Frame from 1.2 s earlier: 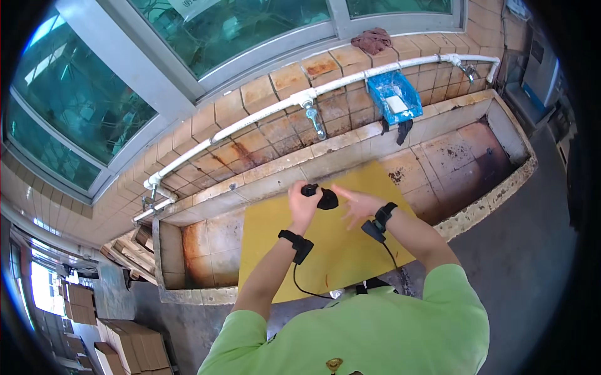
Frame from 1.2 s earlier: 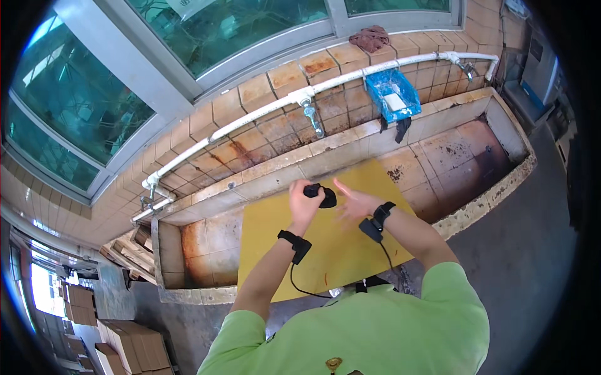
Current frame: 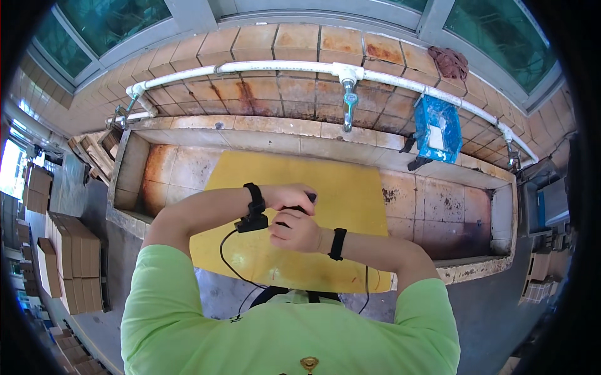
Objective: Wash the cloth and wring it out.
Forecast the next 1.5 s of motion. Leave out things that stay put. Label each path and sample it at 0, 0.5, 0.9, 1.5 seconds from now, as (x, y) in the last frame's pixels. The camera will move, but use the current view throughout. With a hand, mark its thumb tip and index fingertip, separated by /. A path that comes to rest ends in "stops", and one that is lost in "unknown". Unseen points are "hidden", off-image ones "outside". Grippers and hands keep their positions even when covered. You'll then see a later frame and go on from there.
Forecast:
black cloth: (298, 208) (325, 207) (326, 203) (237, 199)
left hand: (313, 214)/(309, 210) (315, 213)/(324, 209) (320, 209)/(322, 205) (242, 155)/(238, 174)
right hand: (281, 241)/(279, 237) (284, 232)/(284, 228) (283, 228)/(283, 226) (307, 283)/(302, 258)

